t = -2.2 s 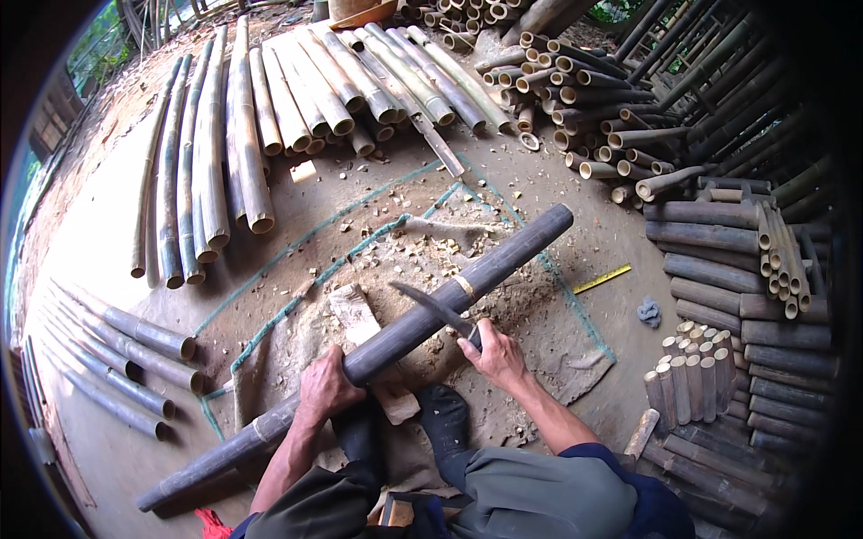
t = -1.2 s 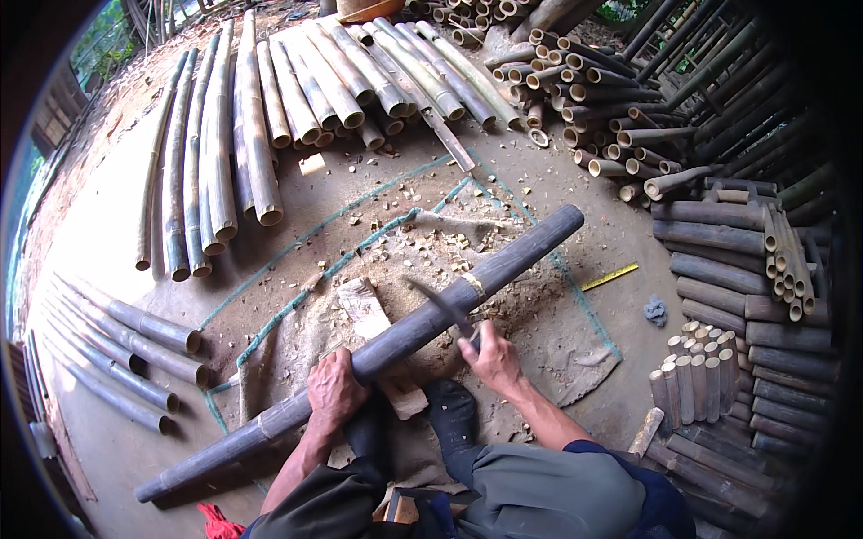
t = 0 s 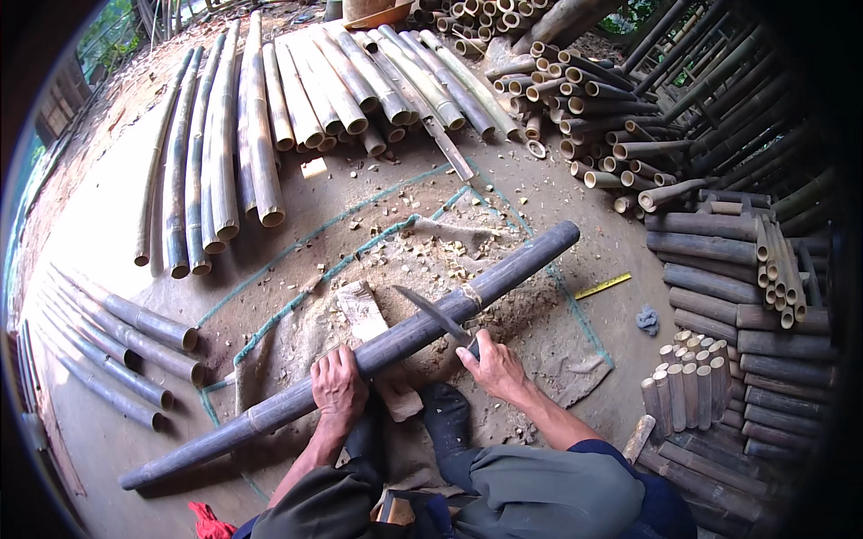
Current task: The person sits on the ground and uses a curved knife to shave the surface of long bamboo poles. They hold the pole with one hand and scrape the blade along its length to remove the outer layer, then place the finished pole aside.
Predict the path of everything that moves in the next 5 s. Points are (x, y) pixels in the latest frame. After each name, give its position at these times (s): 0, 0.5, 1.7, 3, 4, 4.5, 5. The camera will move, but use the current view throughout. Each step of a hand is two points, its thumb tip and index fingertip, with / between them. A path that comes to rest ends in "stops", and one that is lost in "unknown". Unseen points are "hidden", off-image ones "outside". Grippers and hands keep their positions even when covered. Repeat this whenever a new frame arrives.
long dark bamboo pole: (378, 354) (375, 355) (375, 354) (381, 349) (374, 355) (362, 360) (459, 304)
curved knife with dark handle: (445, 321) (455, 301) (447, 314) (478, 297) (462, 306) (449, 321) (595, 269)
left hand: (354, 369)/(347, 358) (352, 366)/(348, 357) (365, 381)/(346, 364) (359, 387)/(341, 367) (350, 395)/(344, 360) (226, 444)/(212, 416) (353, 393)/(341, 366)
right hand: (471, 333)/(487, 338) (472, 323)/(489, 329) (471, 334)/(486, 335) (474, 330)/(489, 330) (471, 336)/(489, 335) (428, 361)/(433, 354) (548, 283)/(551, 285)

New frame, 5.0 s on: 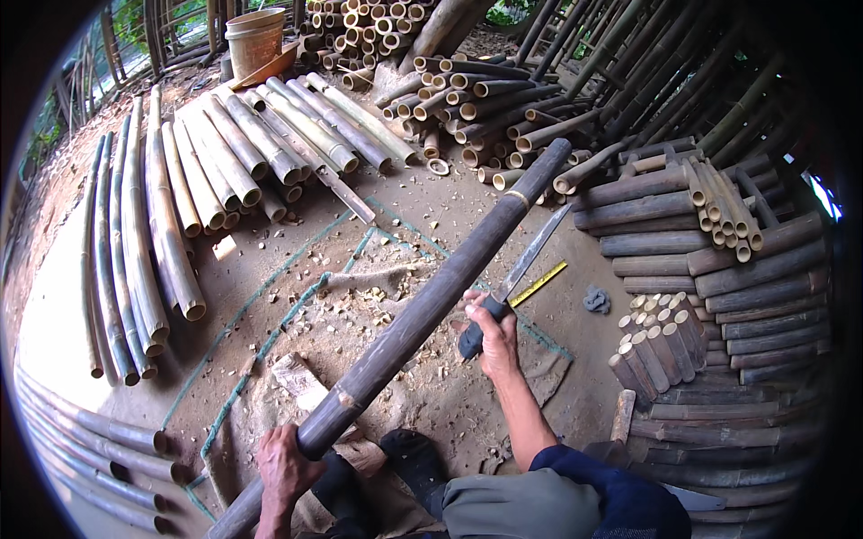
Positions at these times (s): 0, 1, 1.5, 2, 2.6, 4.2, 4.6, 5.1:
long dark bamboo pole: (384, 354) (350, 403) (372, 372) (366, 367) (395, 354) (397, 354) (390, 357) (387, 359)
curved knife with dark handle: (514, 280) (398, 364) (420, 366) (424, 350) (468, 316) (441, 324) (417, 349) (423, 338)
left hand: (315, 461)/(296, 439) (299, 475)/(275, 460) (294, 489)/(274, 468) (299, 496)/(277, 476) (333, 465)/(309, 436) (338, 446)/(314, 428) (333, 447)/(309, 424) (330, 447)/(306, 422)
right hand: (468, 309)/(472, 309) (412, 399)/(409, 388) (408, 409)/(413, 397) (405, 397)/(405, 385) (440, 353)/(442, 344) (436, 372)/(451, 369) (435, 364)/(449, 363) (435, 361)/(448, 359)

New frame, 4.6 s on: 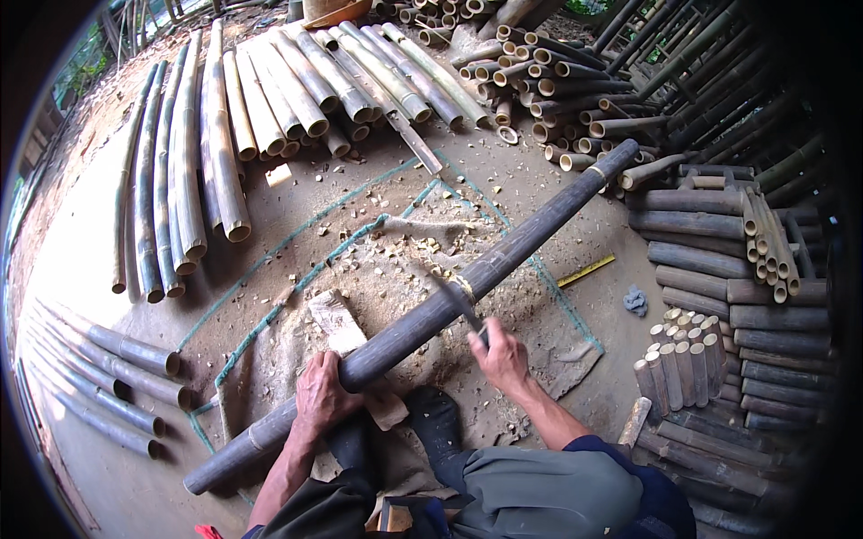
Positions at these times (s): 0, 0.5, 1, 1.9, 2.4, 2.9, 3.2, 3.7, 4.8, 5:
long dark bamboo pole: (436, 310) (433, 312) (429, 313) (433, 310) (435, 310) (433, 305) (436, 300) (437, 300) (406, 330) (404, 331)
curved knife with dark handle: (464, 307) (472, 297) (474, 291) (450, 316) (464, 300) (464, 298) (500, 275) (484, 284) (462, 319) (455, 314)
left hand: (357, 392)/(338, 365) (355, 392)/(336, 363) (352, 397)/(336, 365) (345, 400)/(328, 376) (348, 403)/(325, 372) (347, 393)/(325, 370) (348, 390)/(326, 362) (343, 386)/(323, 366) (299, 433)/(285, 404) (295, 431)/(280, 411)
right hand: (479, 325)/(492, 328) (479, 323)/(492, 324) (471, 331)/(485, 328) (479, 328)/(489, 330) (483, 319)/(494, 321) (470, 323)/(484, 322) (484, 308)/(494, 312) (485, 305)/(494, 310) (478, 341)/(468, 347) (468, 338)/(462, 346)

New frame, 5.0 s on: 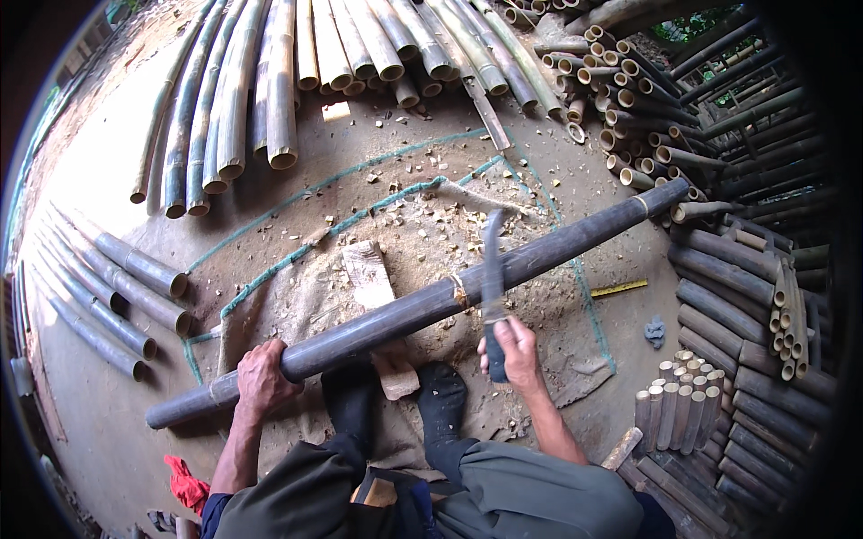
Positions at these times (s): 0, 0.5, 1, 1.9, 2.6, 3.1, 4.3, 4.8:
long dark bamboo pole: (434, 300) (434, 302) (432, 302) (432, 301) (429, 306) (467, 284) (537, 258) (535, 257)
curved knife with dark handle: (494, 296) (496, 296) (513, 294) (505, 292) (497, 301) (510, 304) (503, 285) (437, 315)
left hand: (296, 379)/(284, 356) (294, 379)/(282, 358) (292, 380)/(280, 358) (293, 384)/(280, 359) (292, 381)/(278, 359) (231, 394)/(217, 363) (363, 357)/(346, 305) (360, 355)/(345, 323)
right hand: (501, 325)/(492, 331) (491, 319)/(483, 329) (508, 310)/(494, 319) (492, 316)/(480, 326) (495, 320)/(481, 329) (468, 337)/(470, 326) (498, 330)/(496, 334) (454, 349)/(474, 344)

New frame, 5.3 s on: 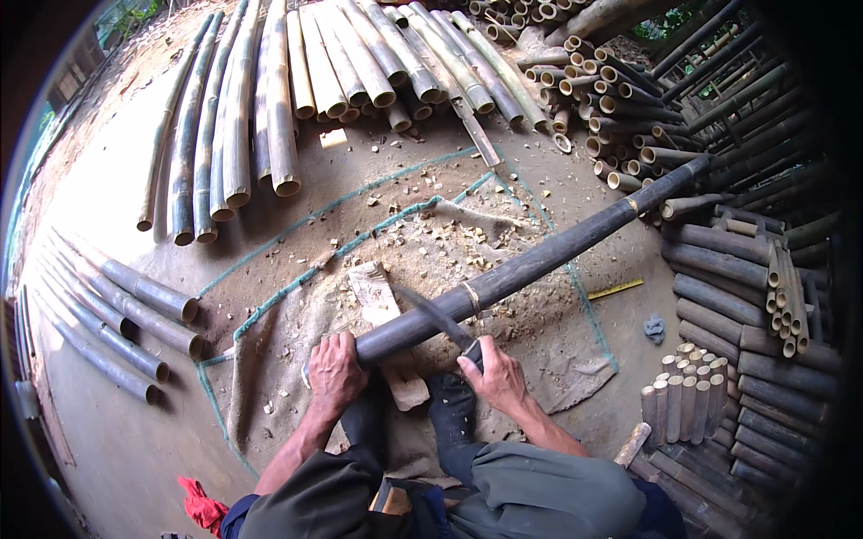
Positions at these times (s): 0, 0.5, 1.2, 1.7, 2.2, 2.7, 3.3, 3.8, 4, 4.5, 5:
curved knife with dark handle: (449, 325) (445, 328) (453, 315) (459, 318) (468, 304) (523, 289) (473, 301) (515, 297) (456, 326) (480, 310) (506, 299)
right hand: (473, 348)/(488, 345) (478, 344)/(492, 341) (468, 350)/(485, 343) (477, 340)/(490, 338) (471, 350)/(485, 346) (495, 326)/(504, 331) (469, 346)/(485, 342) (514, 325)/(518, 332) (489, 345)/(503, 344) (490, 345)/(503, 346) (491, 335)/(502, 339)

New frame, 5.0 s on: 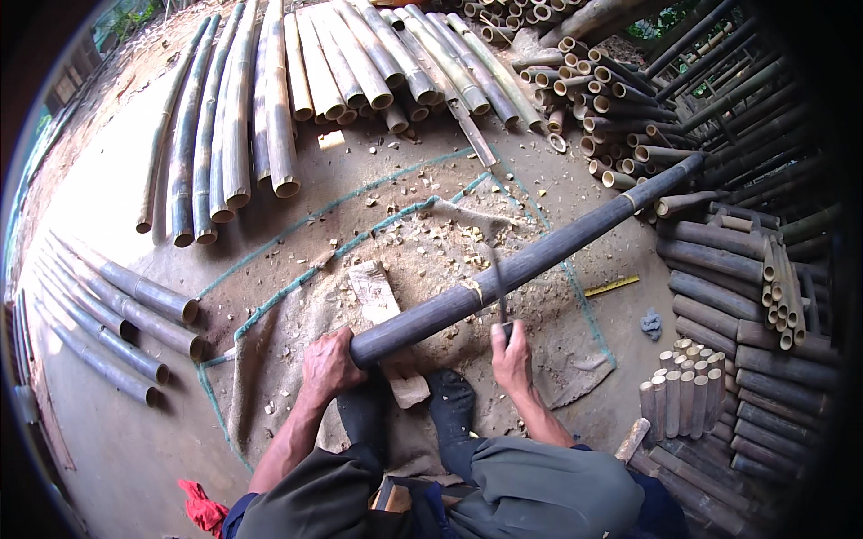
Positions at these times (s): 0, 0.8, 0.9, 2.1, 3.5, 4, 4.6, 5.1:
long dark bamboo pole: (529, 263) (529, 263) (529, 261) (511, 281) (471, 201) (313, 158) (227, 193) (197, 146)
curved knife with dark handle: (502, 296) (487, 296) (444, 324) (550, 335) (527, 312) stops
left hand: (361, 370)/(348, 350) (362, 374)/(347, 341) (361, 374)/(346, 342) (289, 288)/(296, 286) (256, 473)/(237, 461) (289, 494)/(269, 487) (305, 483)/(280, 476) (247, 345)/(228, 346)
right hand: (488, 333)/(500, 337) (472, 336)/(488, 333) (471, 336)/(487, 334) (535, 330)/(538, 341) (405, 297)/(383, 261) (273, 274)/(278, 246) (230, 255)/(231, 241) (319, 298)/(306, 293)

